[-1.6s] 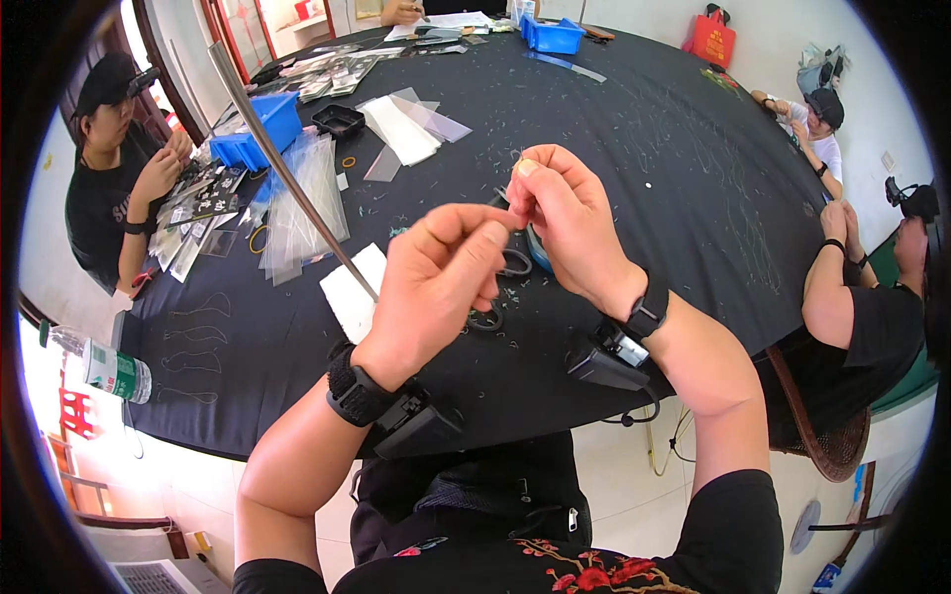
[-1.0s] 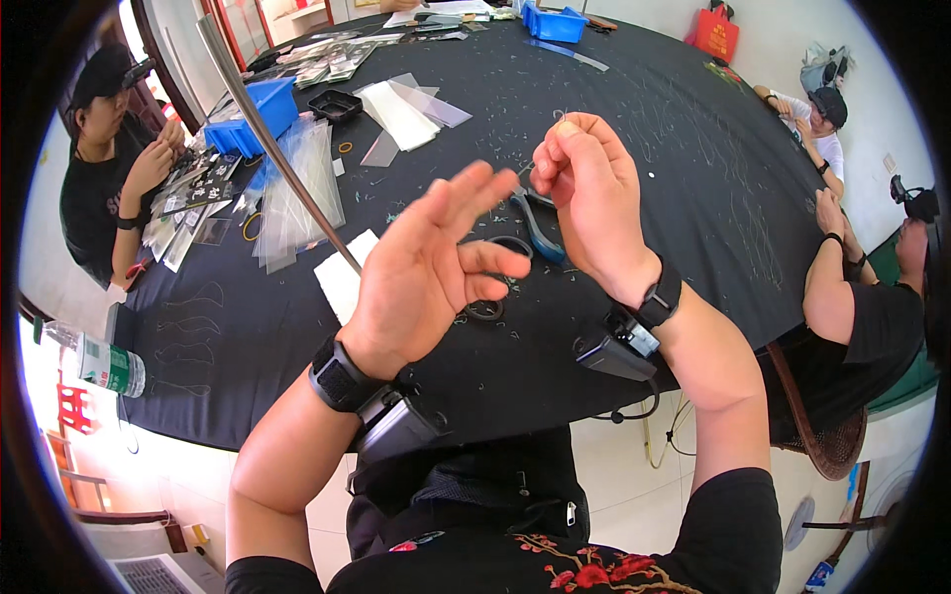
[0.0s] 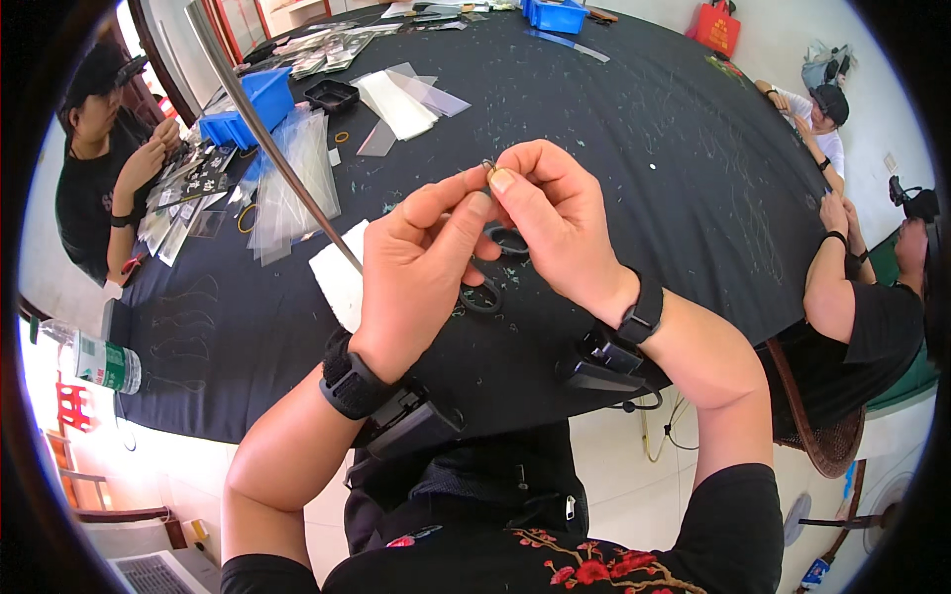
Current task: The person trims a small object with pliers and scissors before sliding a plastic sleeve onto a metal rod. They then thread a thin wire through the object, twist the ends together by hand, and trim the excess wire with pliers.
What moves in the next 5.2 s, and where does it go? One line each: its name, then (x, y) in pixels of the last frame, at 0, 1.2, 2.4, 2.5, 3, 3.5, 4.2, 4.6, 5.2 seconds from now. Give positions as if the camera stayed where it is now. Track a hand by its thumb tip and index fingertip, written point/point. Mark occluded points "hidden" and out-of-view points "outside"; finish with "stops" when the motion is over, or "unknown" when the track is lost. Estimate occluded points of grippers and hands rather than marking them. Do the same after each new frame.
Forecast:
small metal fishhook with thin line: (489, 166) (472, 181) (468, 192) (472, 195) (477, 196) (482, 183) (481, 188) (483, 184) (476, 192)
left hand: (478, 202)/(484, 177) (460, 197)/(462, 194) (457, 198)/(456, 202) (459, 201)/(458, 205) (461, 202)/(466, 208) (459, 188)/(474, 192) (463, 193)/(469, 195) (465, 192)/(471, 190) (462, 198)/(460, 198)
right hand: (501, 179)/(495, 183) (499, 184)/(483, 163) (501, 196)/(484, 167) (499, 199)/(481, 167) (514, 189)/(495, 165) (500, 187)/(486, 176) (501, 192)/(487, 178) (503, 183)/(492, 170) (497, 201)/(484, 169)

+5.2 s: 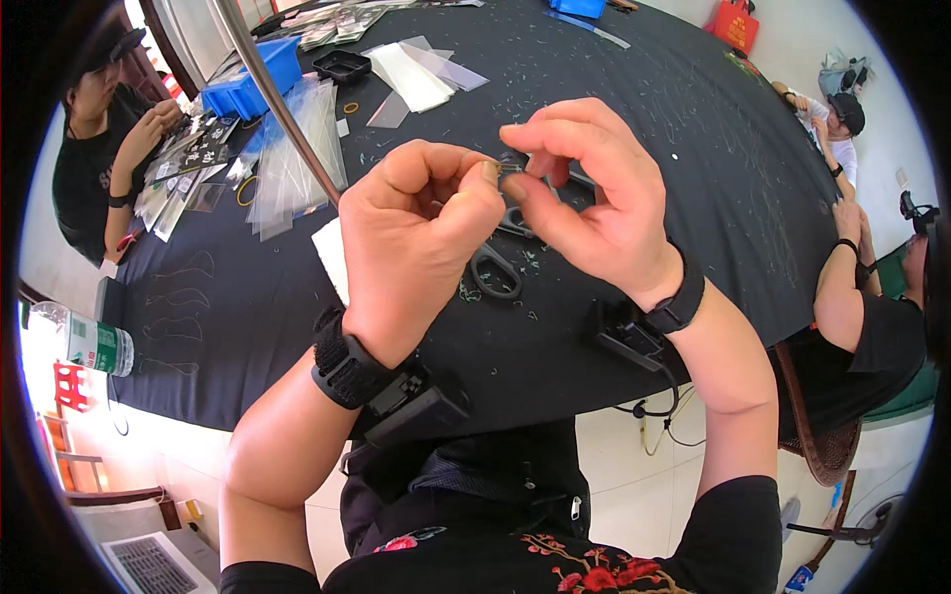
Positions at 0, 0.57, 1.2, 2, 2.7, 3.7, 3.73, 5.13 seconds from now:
small metal fishhook with thin line: (502, 166) (505, 150) (570, 71) hidden hidden hidden hidden outside
pliers with blue and black handles: (569, 181) (569, 181) (579, 153) hidden hidden (140, 185) hidden hidden
left hand: (487, 173)/(484, 173) (486, 164)/(482, 160) (514, 89)/(512, 80) unknown
right hand: (525, 179)/(515, 141) (550, 142)/(566, 138) (557, 115)/(561, 135) (205, 166)/outside (416, 38)/(595, 38) (318, 299)/(588, 280) (336, 232)/(625, 223) unknown

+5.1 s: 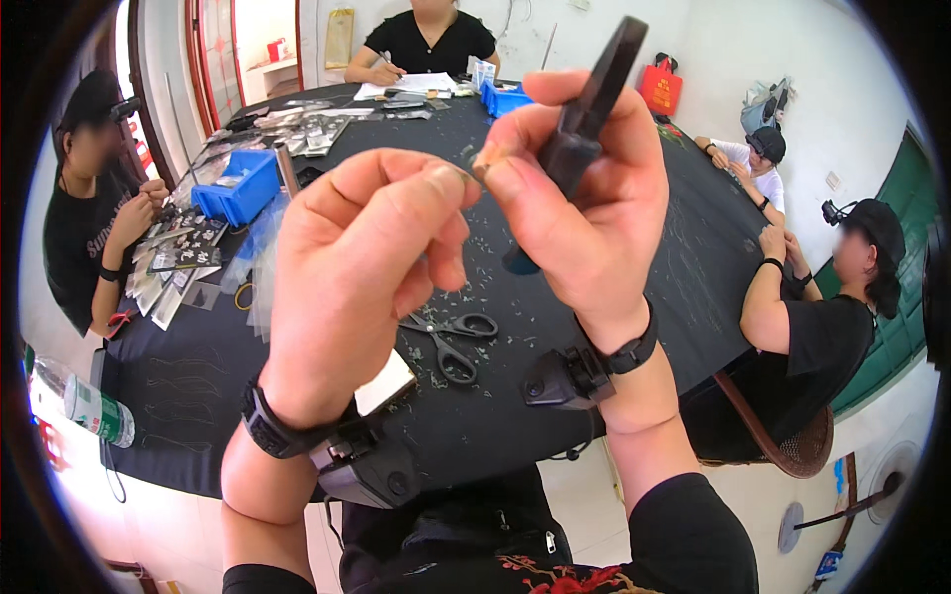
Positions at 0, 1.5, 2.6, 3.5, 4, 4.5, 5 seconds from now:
small metal fishhook with thin line: (474, 165) (404, 120) (373, 109) (428, 130) (374, 113) (437, 132) (427, 131)
pliers with blue and black handles: (572, 148) (461, 209) (484, 243) (474, 199) (487, 292) (473, 204) (474, 256)
left hand: (437, 174)/(458, 188) (340, 145)/(346, 128) (300, 139)/(309, 116) (367, 165)/(372, 143) (308, 143)/(318, 123) (374, 168)/(377, 139) (352, 149)/(362, 134)
right hand: (492, 179)/(537, 82) (441, 284)/(440, 160) (470, 374)/(438, 194) (455, 245)/(445, 169) (465, 398)/(432, 251) (442, 276)/(446, 167) (443, 322)/(426, 252)

